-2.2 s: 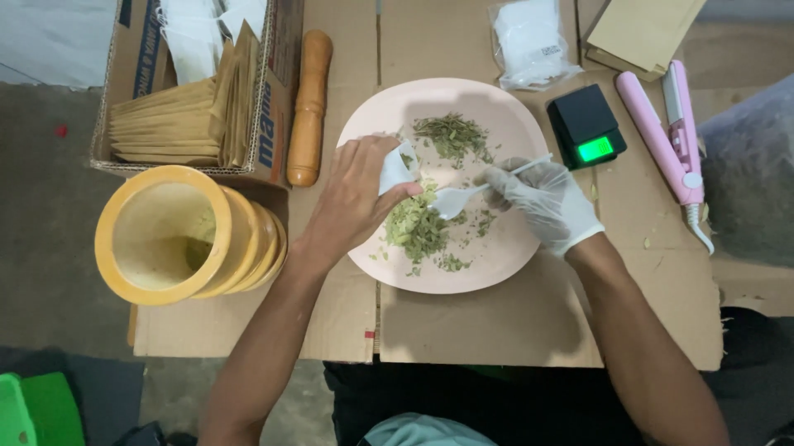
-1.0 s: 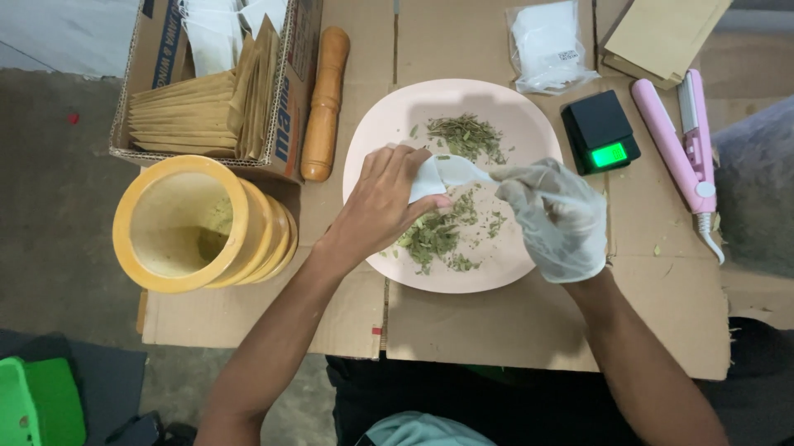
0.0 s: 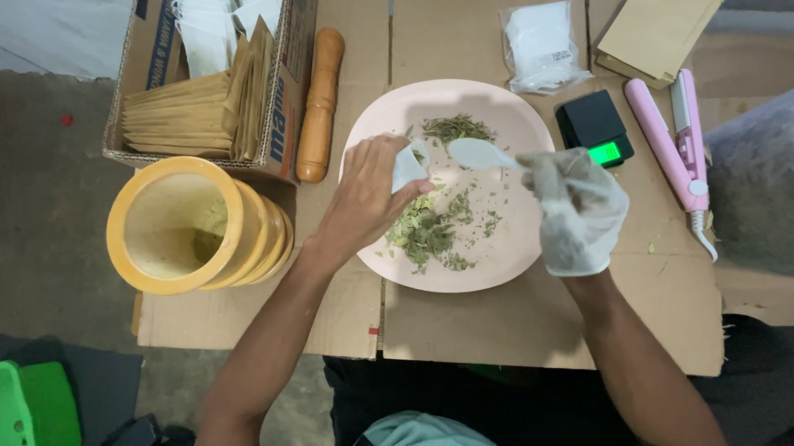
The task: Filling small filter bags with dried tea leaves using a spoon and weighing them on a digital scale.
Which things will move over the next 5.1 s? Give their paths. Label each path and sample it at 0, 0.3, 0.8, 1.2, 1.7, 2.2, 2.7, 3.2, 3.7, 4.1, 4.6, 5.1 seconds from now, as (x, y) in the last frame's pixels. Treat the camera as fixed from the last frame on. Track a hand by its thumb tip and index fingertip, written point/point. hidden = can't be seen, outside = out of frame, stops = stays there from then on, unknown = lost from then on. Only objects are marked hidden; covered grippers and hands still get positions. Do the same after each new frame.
white plastic spoon: (499, 157) (451, 210) (460, 213) (505, 203) (470, 209) (496, 178) (487, 180) (479, 187) (490, 174) (461, 193) (424, 216) (439, 158)
small white filter bag: (408, 167) (403, 163) (403, 163) (401, 164) (406, 167) (410, 171) (429, 188) (424, 184) (402, 166) (406, 165) (389, 154) (382, 149)
left hand: (433, 189)/(413, 146) (429, 183)/(404, 141) (429, 183)/(404, 143) (428, 185)/(405, 141) (431, 187)/(410, 144) (435, 196)/(416, 147) (450, 211)/(436, 165) (448, 206)/(431, 163) (428, 189)/(412, 146) (431, 192)/(416, 133) (413, 176)/(394, 120) (407, 168)/(387, 116)
right hand: (532, 161)/(524, 163) (465, 202)/(468, 206) (471, 203)/(472, 207) (533, 164)/(528, 167) (482, 175)/(475, 196) (527, 143)/(521, 149) (514, 178)/(501, 192) (504, 204)/(499, 198) (505, 169)/(500, 173) (477, 192)/(474, 183) (440, 231)/(433, 212) (439, 176)/(432, 163)

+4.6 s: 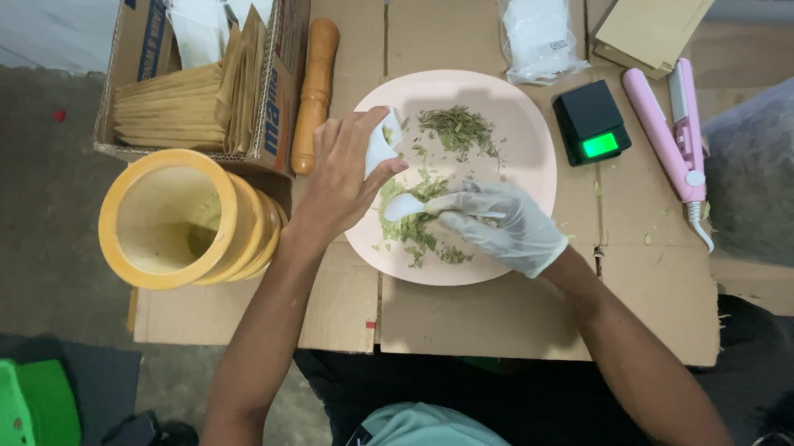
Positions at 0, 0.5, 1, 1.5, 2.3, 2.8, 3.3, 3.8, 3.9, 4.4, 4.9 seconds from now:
white plastic spoon: (418, 207) (433, 149) (427, 122) (431, 126) (466, 139) (460, 149) (454, 149) (458, 146) (468, 140) (454, 182) (501, 128)
small white filter bag: (382, 145) (375, 139) (371, 134) (373, 136) (378, 139) (381, 143) (380, 143) (383, 143) (385, 143) (395, 153) (402, 158)
left hand: (407, 166)/(387, 110) (401, 159)/(379, 106) (395, 156)/(376, 103) (397, 160)/(375, 105) (404, 165)/(382, 108) (406, 168)/(388, 110) (406, 167)/(386, 111) (408, 169)/(389, 113) (408, 169)/(390, 114) (419, 177)/(404, 119) (427, 185)/(407, 125)
right hand: (435, 222)/(428, 203) (433, 166)/(426, 154) (422, 130)/(434, 112) (431, 120)/(438, 111) (458, 141)/(460, 135) (462, 147)/(463, 138) (452, 149)/(451, 137) (464, 143)/(458, 140) (472, 137)/(466, 135) (484, 127)/(477, 131) (540, 99)/(527, 107)

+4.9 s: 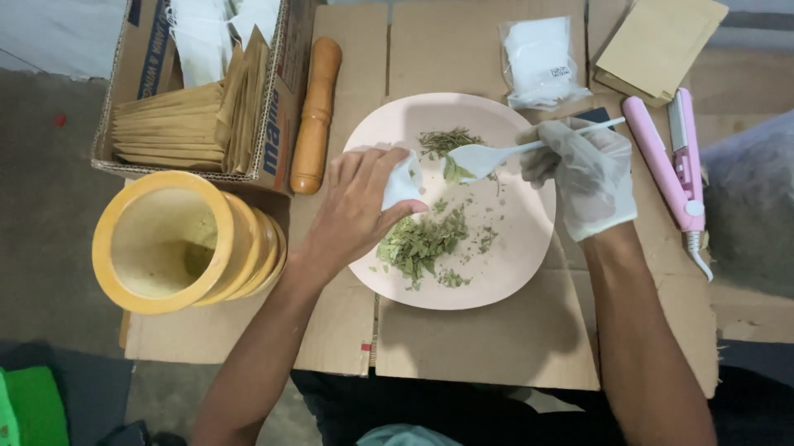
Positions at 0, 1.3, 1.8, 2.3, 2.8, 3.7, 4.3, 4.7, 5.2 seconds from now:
white plastic spoon: (502, 154) (502, 130) (480, 160) (475, 157) (477, 167) (461, 152) (455, 155) (459, 151) (447, 169)
small white filter bag: (402, 182) (400, 180) (399, 176) (395, 176) (394, 175) (393, 174) (383, 164) stops
left hand: (427, 210)/(409, 149) (424, 204)/(403, 150) (422, 203)/(401, 148) (420, 202)/(399, 147) (419, 200)/(399, 147) (418, 200)/(398, 147) (407, 190)/(385, 137) stops
right hand: (542, 127)/(529, 134) (528, 121)/(523, 120) (493, 144)/(492, 147) (494, 137)/(493, 134) (492, 150)/(490, 147) (466, 154)/(471, 148) (471, 153)/(470, 145) (465, 157)/(473, 143) (454, 168)/(454, 155)

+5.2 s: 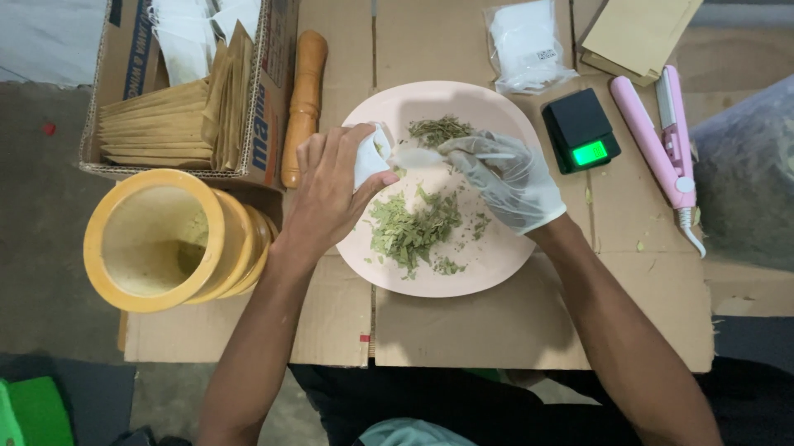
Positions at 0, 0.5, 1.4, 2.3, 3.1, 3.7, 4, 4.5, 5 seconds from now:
white plastic spoon: (435, 157) (442, 140) (473, 190) (492, 158) (463, 167) (444, 177) (481, 158) (485, 173) (454, 184)
small white filter bag: (372, 155) (369, 155) (386, 169) (395, 181) (409, 183) (410, 185) (397, 171) (376, 166) (383, 173)
left hand: (397, 180)/(372, 130) (392, 178)/(369, 128) (409, 190)/(389, 140) (419, 213)/(406, 151) (433, 208)/(416, 157) (431, 206)/(419, 154) (415, 196)/(406, 141) (399, 186)/(386, 135) (407, 194)/(393, 149)
right hand: (443, 156)/(442, 143) (449, 150)/(449, 140) (489, 171)/(485, 172) (521, 122)/(512, 137) (475, 156)/(472, 153) (457, 172)/(449, 171) (480, 154)/(474, 155) (471, 160)/(466, 157) (481, 149)/(474, 157)

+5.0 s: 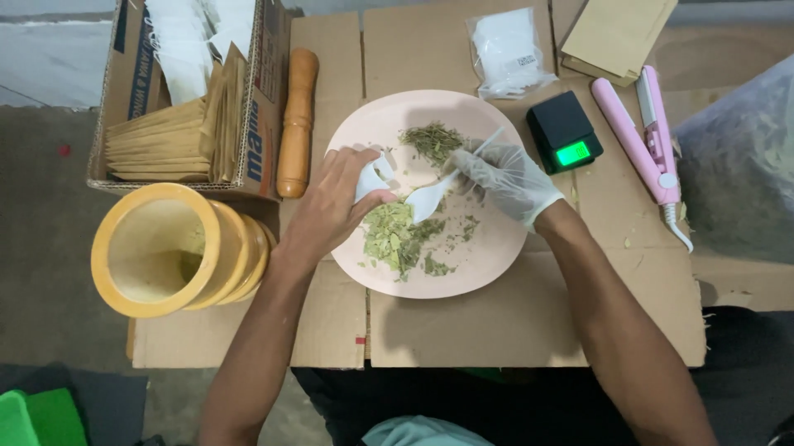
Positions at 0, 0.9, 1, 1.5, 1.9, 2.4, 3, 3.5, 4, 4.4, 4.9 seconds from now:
white plastic spoon: (442, 187) (422, 163) (422, 164) (420, 208) (417, 217) (459, 184) (439, 196) (454, 173) (436, 171) (485, 168) (446, 199)
left hand: (397, 198)/(382, 155) (403, 198)/(390, 159) (402, 198)/(390, 159) (390, 186)/(373, 149) (394, 191)/(377, 152) (393, 182)/(376, 143) (388, 202)/(373, 160) (392, 202)/(373, 160) (411, 209)/(392, 168) (401, 199)/(384, 163) (401, 200)/(383, 166)
right hand: (465, 152)/(460, 160) (447, 160)/(440, 155) (442, 169)/(436, 158) (427, 196)/(427, 189) (426, 208)/(417, 189) (449, 175)/(452, 165) (445, 175)/(447, 190) (477, 143)/(471, 154) (458, 164)/(449, 163) (506, 136)/(497, 138) (462, 171)/(460, 176)

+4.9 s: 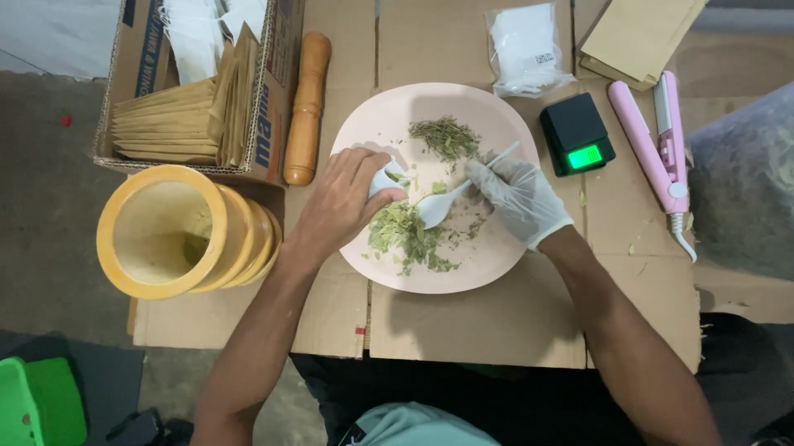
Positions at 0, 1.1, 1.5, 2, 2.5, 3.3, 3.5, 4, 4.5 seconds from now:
white plastic spoon: (453, 196) (440, 189) (451, 171) (479, 204) (474, 208) (466, 216) stops
small white filter bag: (386, 180) (401, 189) (391, 181) (387, 181) (421, 169) (438, 168) (442, 165) stops
left hand: (408, 196)/(393, 160) (424, 209)/(412, 166) (416, 200)/(401, 159) (406, 188)/(398, 170) (436, 163)/(426, 150) (426, 162)/(425, 157) (425, 162)/(424, 155) (431, 170)/(426, 161) (430, 169)/(429, 147)
right hand: (471, 170)/(468, 174) (456, 185)/(445, 181) (474, 165)/(463, 163) (529, 194)/(538, 196) (434, 215)/(443, 173) (447, 166)/(451, 154) (439, 168)/(446, 156) (415, 195)/(436, 159) (426, 191)/(427, 165)

